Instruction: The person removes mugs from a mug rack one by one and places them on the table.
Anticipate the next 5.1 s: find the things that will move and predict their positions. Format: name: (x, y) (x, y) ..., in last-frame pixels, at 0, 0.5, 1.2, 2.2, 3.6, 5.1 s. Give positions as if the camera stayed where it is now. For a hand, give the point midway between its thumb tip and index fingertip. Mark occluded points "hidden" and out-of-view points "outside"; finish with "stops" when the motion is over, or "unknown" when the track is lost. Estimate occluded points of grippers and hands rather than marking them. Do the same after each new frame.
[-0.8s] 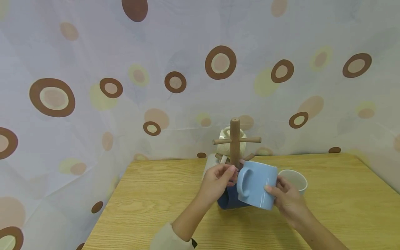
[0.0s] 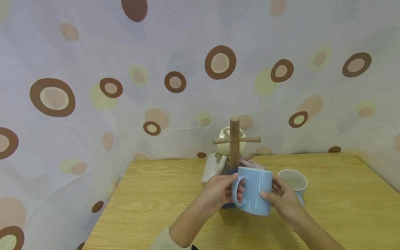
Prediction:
light blue mug: (254, 191) (252, 193) (245, 198) (216, 189) (179, 186) (177, 192)
left hand: (246, 178) (245, 185) (244, 194) (214, 198) (184, 193) (181, 198)
right hand: (265, 181) (263, 182) (256, 187) (266, 158) (258, 142) (258, 142)

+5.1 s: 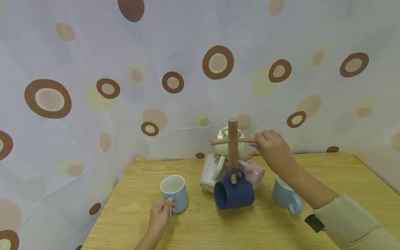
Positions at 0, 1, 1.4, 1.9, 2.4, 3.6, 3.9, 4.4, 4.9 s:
left hand: (180, 199) (180, 201) (180, 204) (178, 204) (176, 197) (214, 150) (217, 145) (221, 142) (221, 142)

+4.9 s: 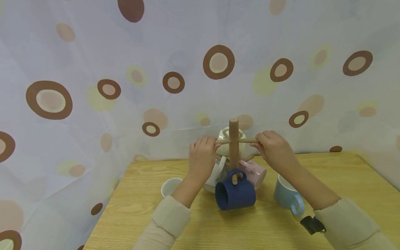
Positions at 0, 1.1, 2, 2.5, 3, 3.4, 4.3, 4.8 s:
left hand: (222, 143) (223, 142) (221, 141) (221, 141) (220, 138) stops
right hand: (257, 143) (257, 144) (254, 145) (253, 146) (251, 150) (248, 152) (239, 153) (260, 140)

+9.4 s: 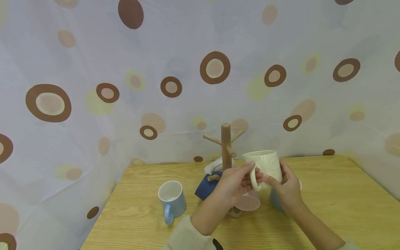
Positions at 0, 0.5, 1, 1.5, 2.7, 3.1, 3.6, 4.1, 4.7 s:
cream mug: (262, 169) (261, 171) (256, 175) (252, 180) (225, 195) (218, 199) (200, 197) (177, 195) (150, 191)
left hand: (260, 164) (261, 169) (261, 176) (260, 190) (232, 216) (225, 221) (205, 220) (182, 217) (160, 211)
right hand: (271, 165) (271, 167) (266, 172) (261, 178) (249, 172) stops

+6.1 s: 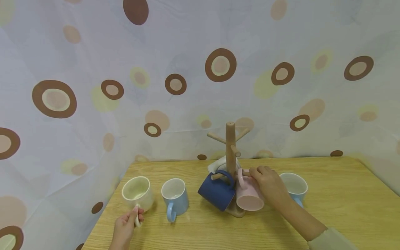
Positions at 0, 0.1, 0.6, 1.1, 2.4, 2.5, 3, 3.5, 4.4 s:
cream mug: (138, 194) (139, 193) (144, 196) stops
left hand: (149, 206) (149, 206) (150, 208) (150, 210) (147, 212) (146, 212) (151, 203) (174, 197) (208, 199)

